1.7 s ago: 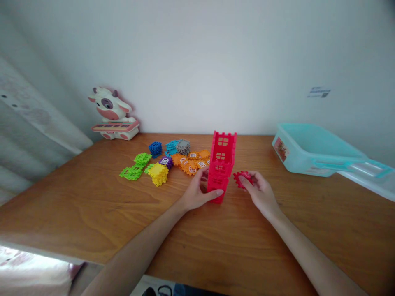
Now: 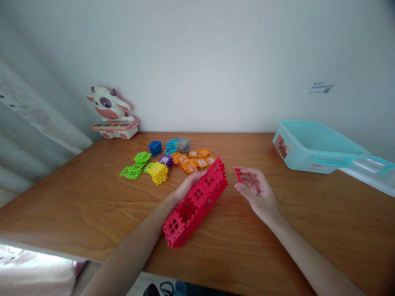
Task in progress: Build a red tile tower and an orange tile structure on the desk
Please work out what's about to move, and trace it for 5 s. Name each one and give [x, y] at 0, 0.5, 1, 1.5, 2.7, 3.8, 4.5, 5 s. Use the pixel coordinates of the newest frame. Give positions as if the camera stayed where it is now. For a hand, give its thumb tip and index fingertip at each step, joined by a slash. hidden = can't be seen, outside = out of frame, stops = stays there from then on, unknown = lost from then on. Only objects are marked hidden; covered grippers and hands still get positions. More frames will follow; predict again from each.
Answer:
red tile tower: [196, 203] [199, 219] [198, 222] [195, 223] [191, 224] [191, 229] [203, 165] [241, 151]
red square tile: [238, 174] [227, 179] [225, 179] [225, 180] [222, 184] [221, 188] hidden hidden
left hand: [208, 172]/[216, 179] [217, 179]/[224, 187] [216, 179]/[223, 185] [217, 181]/[224, 187] [212, 177]/[226, 188] [216, 180]/[230, 194] [203, 165]/[199, 157] [224, 189]/[222, 173]
right hand: [236, 183]/[241, 173] [228, 193]/[231, 179] [229, 191]/[225, 178] [231, 190]/[225, 180] [226, 194]/[221, 180] [231, 193]/[220, 189] [221, 197]/[224, 176] [234, 178]/[241, 170]

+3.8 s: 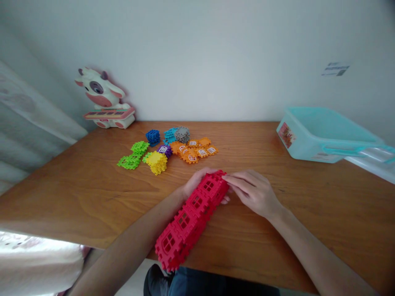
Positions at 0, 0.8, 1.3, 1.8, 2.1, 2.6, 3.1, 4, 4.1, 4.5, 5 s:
red tile tower: [192, 220] [204, 153] [245, 139] [265, 121] [274, 113] stops
pile of orange tiles: [193, 150] [193, 150] [193, 150] [193, 150] [193, 150] [193, 150] [193, 150] [180, 150] [179, 150] [187, 153] [195, 158]
left hand: [217, 170]/[232, 183] [204, 154]/[199, 146] [226, 179]/[223, 162] [228, 195]/[233, 186] [228, 194]/[233, 188] [228, 194]/[231, 186] [225, 190]/[226, 180] [192, 177]/[188, 176] [191, 178]/[188, 176] [186, 181]/[184, 178] [187, 178]/[186, 175]
right hand: [233, 182]/[221, 179] [222, 186]/[226, 165] [235, 167]/[243, 160] unknown

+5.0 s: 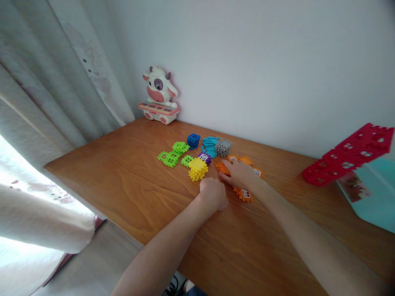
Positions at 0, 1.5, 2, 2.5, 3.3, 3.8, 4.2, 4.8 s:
pile of orange tiles: [239, 178] [269, 201] [269, 198] [273, 196] [284, 200] [288, 202] stops
orange square tile: hidden hidden hidden hidden hidden hidden [282, 202] [298, 214]
left hand: [224, 196]/[221, 191] [255, 189]/[254, 177] [261, 190]/[254, 173] [259, 191]/[255, 177] [260, 206]/[257, 184] [252, 190]/[255, 184] [266, 200]/[270, 196] [259, 215]/[264, 192]
right hand: [220, 172]/[223, 164] [262, 214]/[262, 190] [262, 215]/[261, 187] [273, 206]/[270, 189] [273, 215]/[271, 198] [276, 210]/[272, 194] [282, 213]/[287, 193] [291, 216]/[291, 212]

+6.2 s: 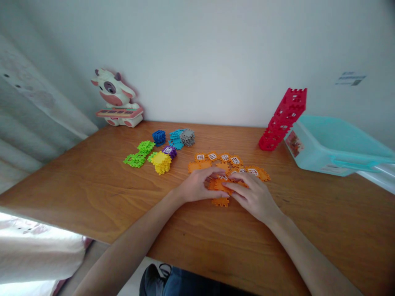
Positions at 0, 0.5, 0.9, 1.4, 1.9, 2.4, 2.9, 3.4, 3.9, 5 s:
orange square tile: [214, 185] [209, 176] [205, 169] [212, 168] [217, 172] [220, 177] [213, 190] stops
orange square tile: [229, 187] [236, 173] [233, 177] [234, 172] [235, 171] [230, 177] [236, 186] [235, 193] [237, 192] [231, 191]
left hand: [226, 197]/[225, 174] [212, 159]/[218, 172] [207, 152]/[208, 166] [214, 165]/[210, 161] [221, 183]/[218, 164] [220, 188]/[220, 170] [214, 204]/[215, 184] [216, 206]/[217, 186] [214, 205]/[214, 186] [215, 206]/[214, 188]
right hand: [231, 188]/[223, 185] [238, 176]/[238, 165] [233, 178]/[231, 176] [239, 177]/[236, 172] [235, 177]/[239, 168] [229, 182]/[230, 172] [237, 187]/[232, 178] [230, 203]/[226, 184] [234, 202]/[228, 180] [230, 200]/[224, 176]

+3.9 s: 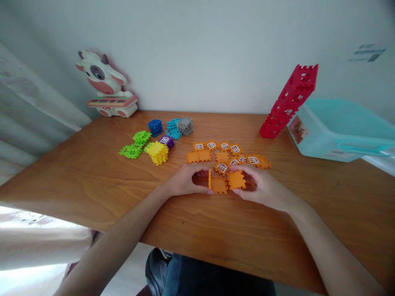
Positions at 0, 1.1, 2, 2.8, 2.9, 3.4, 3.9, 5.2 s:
orange square tile: [210, 179] [210, 180] [209, 181] [199, 159] [196, 158] [203, 167] [207, 169] [207, 177]
orange square tile: [236, 180] [231, 180] [223, 194] [232, 180] [233, 180] [230, 176] [228, 174] [235, 195]
left hand: [213, 194]/[213, 175] [214, 195]/[214, 177] [213, 194]/[216, 177] [196, 154]/[203, 149] [192, 150]/[201, 148] [201, 158]/[208, 152] [211, 178]/[214, 157] [207, 189]/[215, 167]
right hand: [234, 190]/[228, 169] [230, 189]/[223, 165] [225, 206]/[222, 184] [232, 181]/[227, 169] [234, 177]/[227, 169] [234, 175]/[228, 165] [230, 180]/[225, 168] [230, 200]/[219, 188]

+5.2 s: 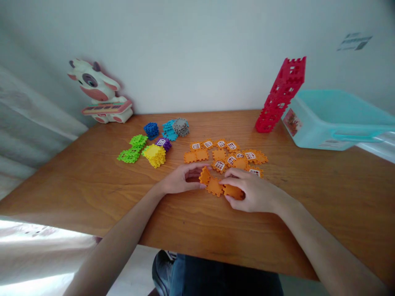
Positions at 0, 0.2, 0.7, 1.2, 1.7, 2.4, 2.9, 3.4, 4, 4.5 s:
orange square tile: [233, 192] [233, 187] [231, 189] [229, 188] [230, 182] [224, 179] stops
right hand: [228, 197]/[217, 186] [229, 193]/[218, 183] [227, 192]/[216, 184] [226, 191]/[214, 181] [223, 186]/[216, 174] [225, 186]/[220, 171] [224, 185]/[217, 174] [225, 185]/[218, 173] [224, 187]/[218, 176] [224, 191]/[216, 171]

